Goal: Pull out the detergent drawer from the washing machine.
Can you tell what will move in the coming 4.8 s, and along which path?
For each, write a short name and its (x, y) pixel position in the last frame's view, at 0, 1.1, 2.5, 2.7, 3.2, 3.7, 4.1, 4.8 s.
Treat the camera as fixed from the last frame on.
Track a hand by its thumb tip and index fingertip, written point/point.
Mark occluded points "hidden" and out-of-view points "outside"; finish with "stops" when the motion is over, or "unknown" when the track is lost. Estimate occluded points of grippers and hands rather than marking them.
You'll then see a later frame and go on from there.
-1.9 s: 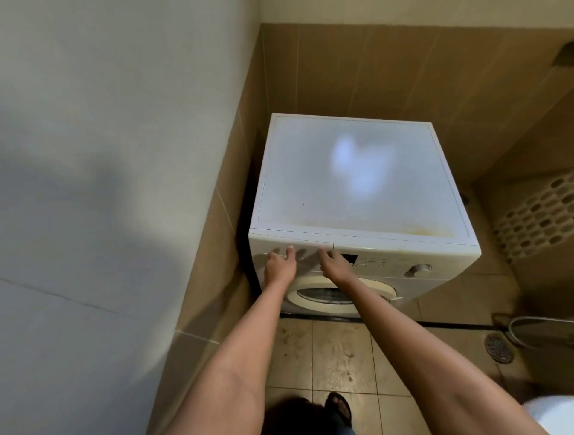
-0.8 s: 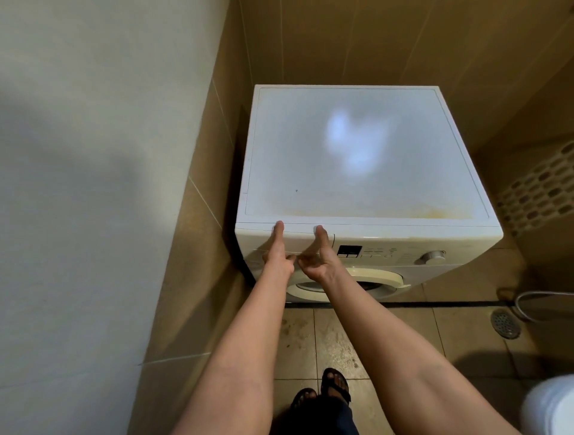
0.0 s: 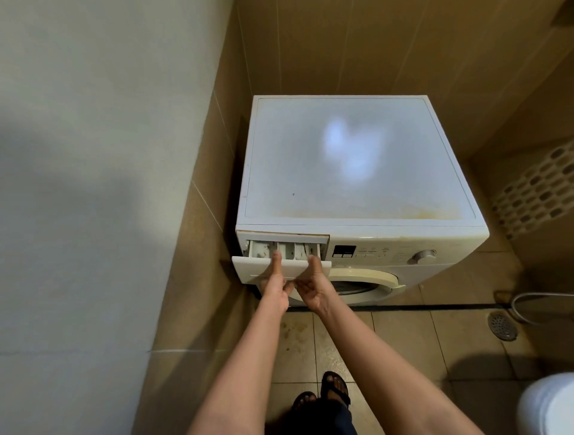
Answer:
white detergent drawer with blue insert: (283, 255) (284, 275) (279, 274) (275, 272) (277, 272) (280, 271) (283, 272) (283, 278)
left hand: (282, 252)/(278, 266) (283, 293)/(274, 302) (284, 291)/(278, 299) (279, 290)/(272, 297) (280, 293)/(272, 299) (282, 284)/(274, 297) (287, 291)/(280, 300) (285, 300)/(281, 304)
right hand: (304, 252)/(306, 272) (323, 285)/(343, 279) (295, 263)/(291, 256) (291, 262)/(288, 257) (286, 255)/(292, 252) (285, 248)/(296, 257) (285, 249)/(296, 255) (286, 255)/(294, 262)

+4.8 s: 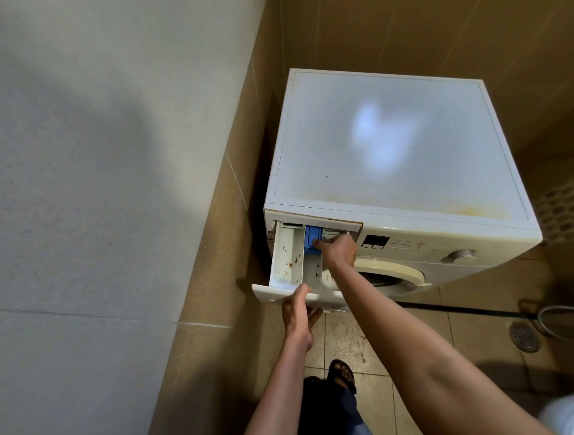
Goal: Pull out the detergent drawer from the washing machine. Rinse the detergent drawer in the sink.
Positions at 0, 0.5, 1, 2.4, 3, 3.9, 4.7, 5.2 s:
white detergent drawer with blue insert: (309, 264) (309, 283) (354, 318) hidden hidden hidden hidden hidden
left hand: (312, 286)/(304, 289) (308, 305)/(298, 309) (349, 345)/(331, 342) unknown
right hand: (314, 241)/(321, 248) (339, 247)/(342, 250) (421, 323)/(424, 318) unknown

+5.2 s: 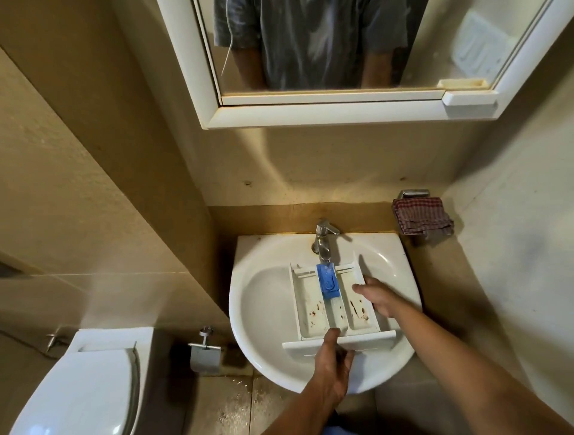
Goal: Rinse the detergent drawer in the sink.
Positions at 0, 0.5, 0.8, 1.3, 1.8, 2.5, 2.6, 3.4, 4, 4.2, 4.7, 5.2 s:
white detergent drawer with blue insert: (334, 307) (335, 307) (335, 308) (318, 306) (314, 300) (323, 294) (322, 294) (332, 299) (346, 313) (354, 332) (349, 330) (337, 313)
left hand: (346, 330)/(346, 332) (312, 329)/(316, 340) (306, 344)/(306, 343) (292, 345)/(289, 342) (304, 344)/(296, 341) (308, 347)/(314, 337) (313, 347)/(317, 336) (333, 351)/(336, 346) (340, 351)/(348, 352) (344, 353)/(346, 364) (346, 364)/(353, 375) (349, 352)/(360, 364)
right hand: (355, 290)/(350, 282) (355, 291)/(352, 283) (355, 292)/(353, 287) (336, 290)/(335, 285) (346, 291)/(337, 276) (361, 310)/(355, 304) (363, 308)/(357, 299) (385, 305)/(376, 296) (398, 315)/(400, 315) (400, 320)/(403, 333) (381, 295)/(392, 293) (374, 280)/(380, 282)

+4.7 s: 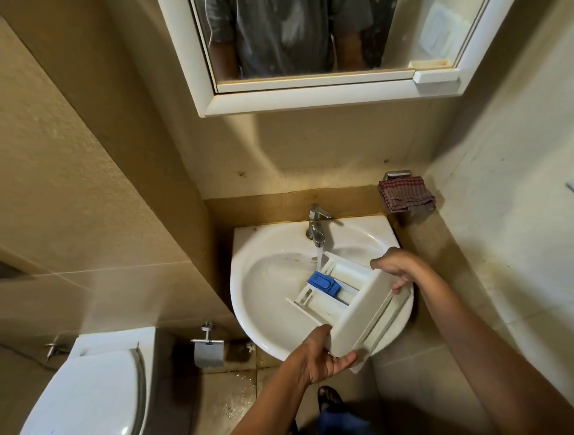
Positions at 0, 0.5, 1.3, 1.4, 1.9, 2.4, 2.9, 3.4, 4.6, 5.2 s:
white detergent drawer with blue insert: (345, 301) (334, 288) (312, 283) (312, 284) (314, 283) (314, 283) (308, 284) (306, 281) (309, 278) (309, 278)
left hand: (345, 331)/(353, 340) (347, 320)/(358, 331) (349, 305)/(354, 307) (347, 301)/(352, 305) (297, 290)/(292, 303) (282, 276)/(278, 286) (286, 272)/(285, 287) (284, 263)/(285, 280) (289, 260)/(290, 277) (289, 257)/(289, 275)
right hand: (372, 267)/(383, 266) (365, 256)/(371, 256) (328, 264)/(335, 249) (327, 272)/(336, 245) (345, 270)/(345, 242) (347, 273)/(345, 253) (323, 269)/(325, 247) (312, 275)/(311, 258) (318, 277)/(321, 257) (314, 277)/(327, 266)

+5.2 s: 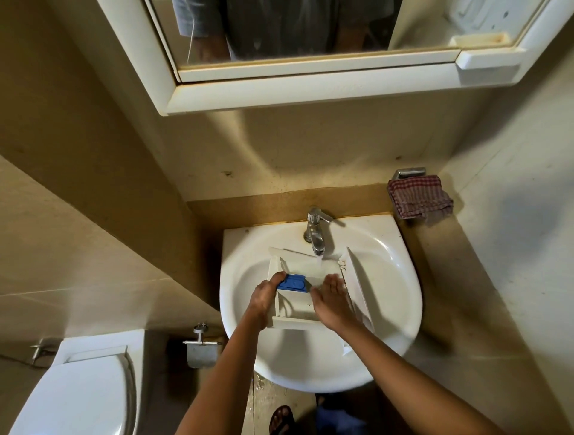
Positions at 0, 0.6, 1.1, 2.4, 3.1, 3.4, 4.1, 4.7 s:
white detergent drawer with blue insert: (309, 291) (310, 297) (307, 298) (296, 297) (307, 301) (305, 296) (303, 301) (317, 310)
left hand: (286, 270)/(287, 287) (293, 273)/(283, 293) (289, 275)/(277, 295) (288, 297)/(273, 312) (305, 319)/(294, 331) (307, 315)/(292, 325) (297, 322)/(289, 333) (260, 305)/(268, 320)
right hand: (315, 289)/(329, 275) (315, 277)/(321, 266) (332, 315)/(337, 310) (345, 302)/(326, 282) (376, 304)/(342, 279) (347, 276)/(323, 260) (329, 294)/(322, 275) (349, 305)/(335, 281)

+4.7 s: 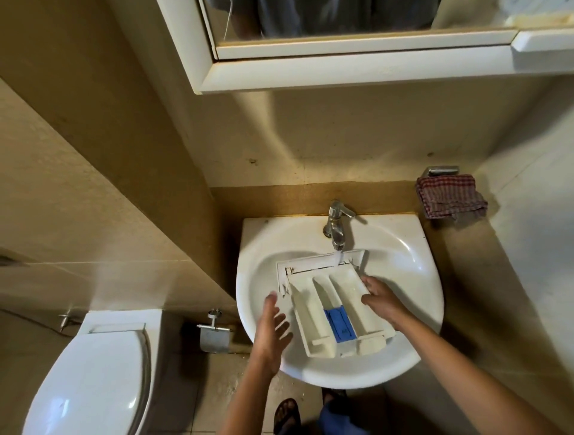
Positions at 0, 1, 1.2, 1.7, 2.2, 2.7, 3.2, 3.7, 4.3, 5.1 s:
white detergent drawer with blue insert: (332, 305) (323, 319) (324, 319) (331, 303) (330, 296) (323, 290) (322, 290) (319, 290) stops
left hand: (276, 294)/(282, 311) (302, 322)/(299, 315) (306, 326)/(304, 322) (319, 318)/(309, 309) (336, 313)/(328, 309) (334, 312)/(324, 308) (328, 312)/(320, 312) (321, 308)/(320, 305) (334, 316)/(326, 309) (315, 306)/(311, 310)
right hand: (365, 303)/(353, 277) (349, 291)/(342, 262) (344, 290)/(336, 266) (338, 268)/(353, 266) (317, 278)/(311, 259) (305, 273)/(306, 251) (344, 259)/(369, 246) (319, 269)/(312, 249) (328, 261)/(353, 241) (337, 280)/(332, 281)

